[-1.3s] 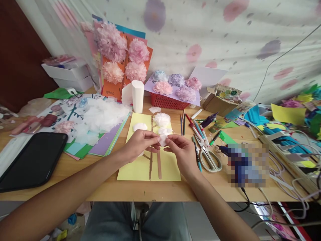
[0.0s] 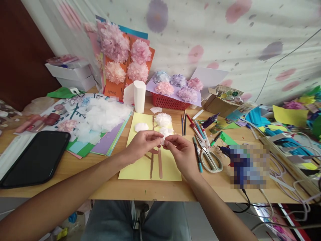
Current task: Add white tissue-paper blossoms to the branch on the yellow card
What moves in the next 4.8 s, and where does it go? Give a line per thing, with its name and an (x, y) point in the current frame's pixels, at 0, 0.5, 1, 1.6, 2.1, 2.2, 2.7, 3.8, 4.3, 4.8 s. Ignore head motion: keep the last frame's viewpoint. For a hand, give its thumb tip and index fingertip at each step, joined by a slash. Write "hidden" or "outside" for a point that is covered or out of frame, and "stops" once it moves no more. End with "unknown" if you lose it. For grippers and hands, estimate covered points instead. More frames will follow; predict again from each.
small white tissue piece: (163, 141) (162, 143) (162, 139) (163, 142) (161, 141) (163, 141) (163, 142) (162, 148) (169, 140) (168, 142)
left hand: (165, 140)/(165, 139) (165, 140)/(164, 142) (166, 141)/(162, 142) (166, 140)/(163, 141) (165, 137)/(163, 139) (165, 139)/(163, 138) (166, 141)/(163, 138) (160, 150)/(166, 145) (169, 142)/(168, 139) (170, 142)/(167, 142)
right hand: (164, 141)/(164, 141) (163, 142)/(164, 142) (164, 142)/(163, 141) (167, 141)/(165, 142) (168, 146)/(161, 142) (168, 145)/(164, 141) (164, 140)/(163, 143) (165, 152)/(162, 155) (171, 139)/(171, 143) (168, 142)/(168, 145)

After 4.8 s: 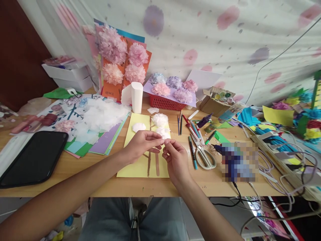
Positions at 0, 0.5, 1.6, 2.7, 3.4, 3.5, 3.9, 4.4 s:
tan wooden pencil: (157, 161) (157, 161) (181, 128) (179, 129) (180, 130) (183, 129) (156, 159) (151, 163)
small white tissue piece: (165, 140) (155, 135) hidden hidden hidden hidden hidden hidden
left hand: (166, 140)/(164, 140) (159, 137)/(156, 139) (162, 130)/(162, 134) (163, 130)/(161, 134) (162, 128)/(163, 130) (162, 125)/(162, 127) (132, 113)/(132, 116) (114, 117)/(113, 116)
right hand: (164, 140)/(164, 143) (162, 157)/(154, 157) (186, 128)/(185, 130) (180, 130)/(178, 131) (184, 129)/(183, 132) (189, 129)/(187, 132) (162, 163)/(158, 166) (153, 151)/(145, 153)

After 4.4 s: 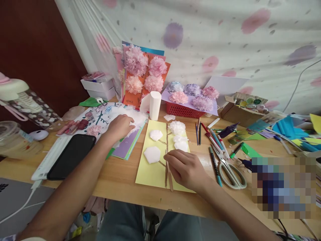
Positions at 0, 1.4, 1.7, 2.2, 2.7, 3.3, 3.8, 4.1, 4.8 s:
left hand: (133, 124)/(132, 123) (176, 139)/(172, 144) (173, 137)/(171, 141) (171, 132)/(170, 140) (176, 139)/(172, 142) (177, 141)/(172, 143) (176, 147)/(172, 147) (175, 143)/(172, 144) (173, 140)/(171, 140)
right hand: (172, 161)/(164, 162) (176, 138)/(175, 138) (174, 140)/(173, 139) (175, 141)/(173, 141) (174, 139)/(173, 140) (171, 142)/(173, 144) (172, 144)/(173, 144) (172, 142)/(175, 144) (172, 143)/(171, 142)

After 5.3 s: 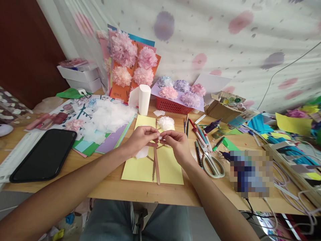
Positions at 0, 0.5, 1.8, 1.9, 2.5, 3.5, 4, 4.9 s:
tan wooden pencil: (156, 165) (156, 165) (156, 165) (156, 165) (156, 165) (193, 136) (191, 133) (181, 135)
small white tissue piece: (160, 137) (161, 137) (161, 134) (161, 134) (160, 132) (172, 136) (172, 135) (168, 135)
left hand: (163, 133)/(161, 136) (164, 136)/(162, 138) (163, 135)/(160, 138) (163, 134)/(160, 137) (160, 132)/(157, 134) (169, 133)/(170, 134) (169, 133)/(169, 134) (164, 134)/(165, 135)
right hand: (163, 136)/(160, 136) (162, 135)/(163, 135) (163, 134)/(165, 132) (164, 134)/(165, 133) (166, 137)/(163, 136) (190, 138)/(190, 139) (189, 134)/(189, 136) (180, 137)/(179, 138)

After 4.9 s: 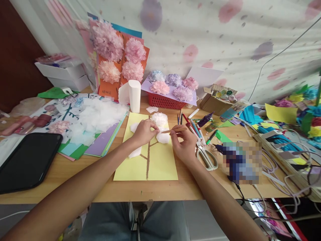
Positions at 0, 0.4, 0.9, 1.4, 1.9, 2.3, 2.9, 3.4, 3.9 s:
left hand: (158, 130)/(158, 132) (157, 130)/(158, 132) (158, 131)/(159, 132) (157, 131)/(158, 131) (157, 131)/(158, 131) (152, 119)/(152, 124) (147, 114)/(145, 121) (147, 114)/(145, 121) (147, 113)/(147, 119)

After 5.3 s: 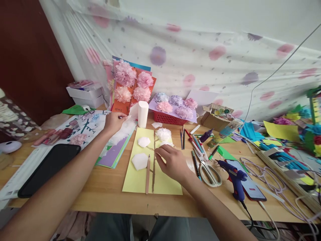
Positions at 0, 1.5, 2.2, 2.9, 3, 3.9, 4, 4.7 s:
small white tissue piece: (128, 120) (157, 146) (158, 145) (156, 152) (157, 151) (158, 146) (158, 146) (157, 143)
left hand: (127, 117)/(127, 117) (157, 143)/(158, 145) (159, 144)/(157, 144) (156, 149)/(157, 143) (157, 149)/(158, 142) (161, 145)/(159, 148) stops
right hand: (158, 154)/(154, 156) (161, 146)/(159, 145) (161, 145)/(158, 144) (154, 151)/(157, 152) (155, 149)/(158, 151) (159, 145)/(159, 144) (159, 145)/(158, 145) (162, 147)/(157, 147)

